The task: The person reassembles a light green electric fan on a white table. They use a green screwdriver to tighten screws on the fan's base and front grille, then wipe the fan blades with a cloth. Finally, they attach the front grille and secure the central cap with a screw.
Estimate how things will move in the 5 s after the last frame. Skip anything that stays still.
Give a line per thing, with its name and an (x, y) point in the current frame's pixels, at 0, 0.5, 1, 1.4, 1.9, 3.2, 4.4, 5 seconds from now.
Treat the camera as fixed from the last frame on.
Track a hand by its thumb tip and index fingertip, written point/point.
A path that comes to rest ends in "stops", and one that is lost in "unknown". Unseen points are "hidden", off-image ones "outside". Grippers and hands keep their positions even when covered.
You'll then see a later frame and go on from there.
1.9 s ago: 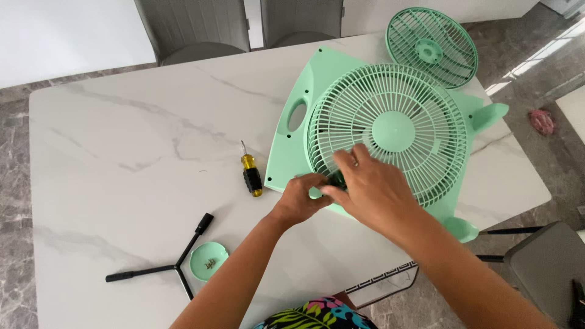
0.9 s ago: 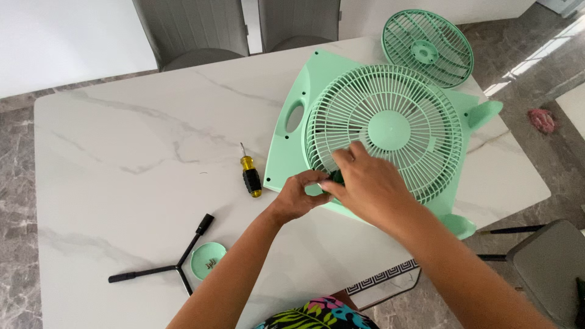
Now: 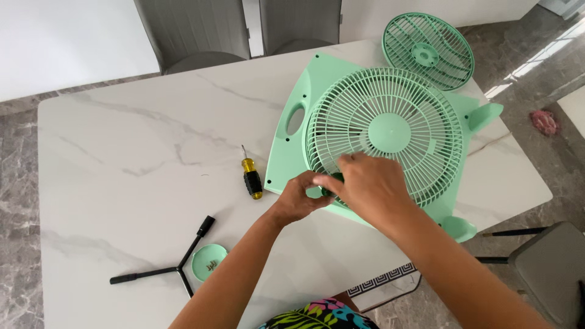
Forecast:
right hand: (323, 186)/(347, 173) (323, 187)/(337, 167) (320, 185)/(333, 165) (318, 179)/(342, 174) (317, 182)/(342, 174) (325, 194)/(325, 177) (321, 193)/(324, 173) (316, 194)/(326, 172)

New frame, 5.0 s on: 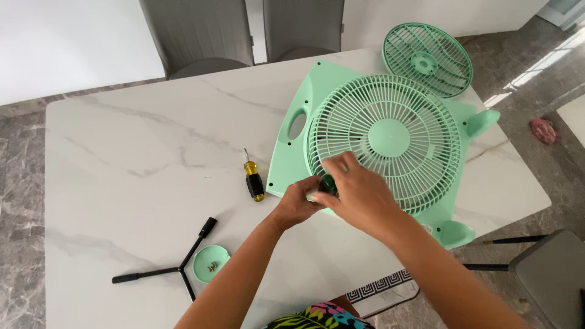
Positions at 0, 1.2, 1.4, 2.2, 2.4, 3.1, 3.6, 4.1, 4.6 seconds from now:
green and white box fan: (377, 149) (377, 149) (377, 149) (379, 144) (384, 142) (393, 165) (432, 186) (555, 189) (574, 159)
green-handled screwdriver: (327, 185) (357, 149) (370, 158) (378, 165) (388, 165) (428, 179) (474, 206) outside outside
left hand: (330, 203)/(328, 182) (307, 206)/(314, 189) (310, 204)/(316, 189) (285, 152)/(275, 151) (288, 151)/(281, 152) (288, 165)/(287, 168) (335, 107)/(330, 112) (485, 46)/(467, 48) (539, 32)/(522, 31)
right hand: (316, 195)/(326, 174) (367, 126)/(391, 113) (390, 133)/(401, 131) (394, 139)/(402, 138) (404, 139)/(410, 139) (441, 144)/(450, 141) (425, 166)/(440, 158) (560, 205)/(577, 183) outside

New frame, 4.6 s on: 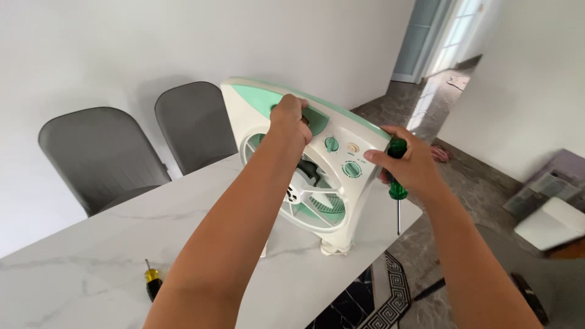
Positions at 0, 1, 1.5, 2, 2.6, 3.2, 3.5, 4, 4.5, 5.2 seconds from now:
green and white box fan: (306, 169) (309, 166) (307, 168) (307, 148) (288, 154) (288, 144) stops
green-handled screwdriver: (397, 183) (382, 191) (369, 187) (388, 133) (371, 121) (363, 186) (368, 199) (387, 162) (369, 147) (359, 150)
left hand: (302, 104)/(299, 105) (240, 152)/(236, 153) (236, 141)/(241, 145) (224, 151)/(222, 155) (209, 188)/(206, 195) (259, 238)/(249, 236) (321, 230)/(325, 233) (347, 211)/(349, 211) (330, 214)/(333, 213) (324, 216)/(323, 210)
right hand: (366, 156)/(378, 135) (371, 181)/(381, 172) (376, 179)/(381, 174) (372, 136)/(368, 134) (334, 119)/(326, 122) (352, 165)/(352, 171) (346, 191)/(346, 197) (361, 184)/(360, 189) (351, 194)/(347, 191) (345, 193)/(339, 184)

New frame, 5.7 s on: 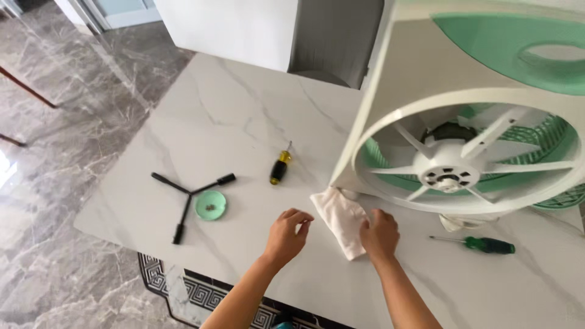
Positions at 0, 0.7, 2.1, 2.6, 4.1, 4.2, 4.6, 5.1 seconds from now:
white cloth: (344, 222) (322, 237) (439, 229) (438, 228) (421, 225) (420, 222) (411, 225) (337, 214)
left hand: (306, 223)/(311, 219) (328, 220)/(332, 210) (407, 179)/(410, 138) (408, 183)/(408, 139) (319, 217)/(329, 190) (318, 217)/(329, 190) (301, 194)/(301, 173) (303, 157)/(293, 130)
right hand: (366, 220)/(373, 212) (332, 235)/(337, 234) (425, 165)/(439, 149) (420, 164)/(437, 154) (376, 211)/(379, 190) (382, 208)/(389, 187) (348, 222)/(367, 200) (322, 194)/(331, 169)

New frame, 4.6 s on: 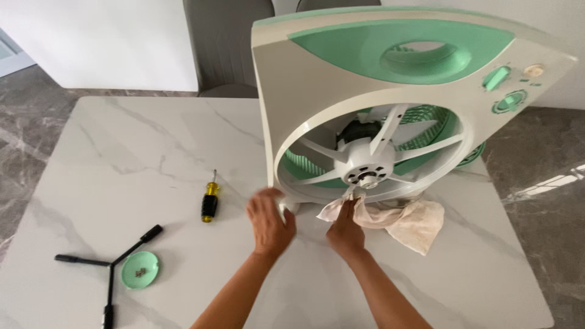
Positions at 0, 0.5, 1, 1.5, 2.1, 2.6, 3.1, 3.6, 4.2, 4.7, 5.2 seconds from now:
white cloth: (398, 219) (325, 227) (332, 221) (341, 217) (301, 210) (285, 214) (274, 191) (335, 80) (426, 85) (503, 126) (469, 141)
left hand: (284, 210)/(280, 189) (279, 173)/(263, 147) (283, 175)/(266, 148) (282, 175)/(264, 147) (284, 177)/(262, 142) (277, 171)/(257, 124) (268, 111)/(261, 88) (298, 27)/(292, 14) (295, 26)/(305, 27) (413, 52)/(415, 29) (482, 71)/(484, 21)
right hand: (335, 225)/(350, 199) (305, 204)/(309, 177) (320, 200)/(325, 180) (305, 203)/(307, 187) (309, 207)/(313, 190) (308, 194)/(306, 166) (285, 170)/(282, 160) (305, 122)/(310, 66) (430, 46)/(432, 11) (532, 82)/(558, 54) (505, 99)/(479, 92)

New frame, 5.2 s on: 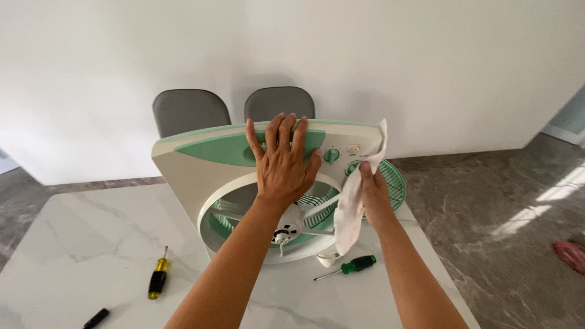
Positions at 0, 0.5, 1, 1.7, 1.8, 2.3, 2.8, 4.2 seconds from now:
white cloth: (355, 196) (349, 221) (356, 224) (402, 255) (399, 256) (393, 252) (439, 251) outside
round green fan grille: (384, 186) (384, 186) (384, 186) (384, 186) (384, 186) (371, 180) (433, 169) outside
left hand: (315, 150)/(302, 119) (318, 156)/(306, 124) (320, 153)/(311, 118) (394, 229)/(391, 214) (391, 226)/(383, 213) (370, 224)/(360, 215) (388, 207)/(378, 204) outside/(306, 321)
right hand: (364, 162)/(357, 156) (343, 182)/(351, 170) (366, 204)/(365, 192) (424, 205)/(414, 213) (414, 198)/(408, 206) (396, 199)/(399, 207) (459, 224)/(456, 221) outside/(379, 318)

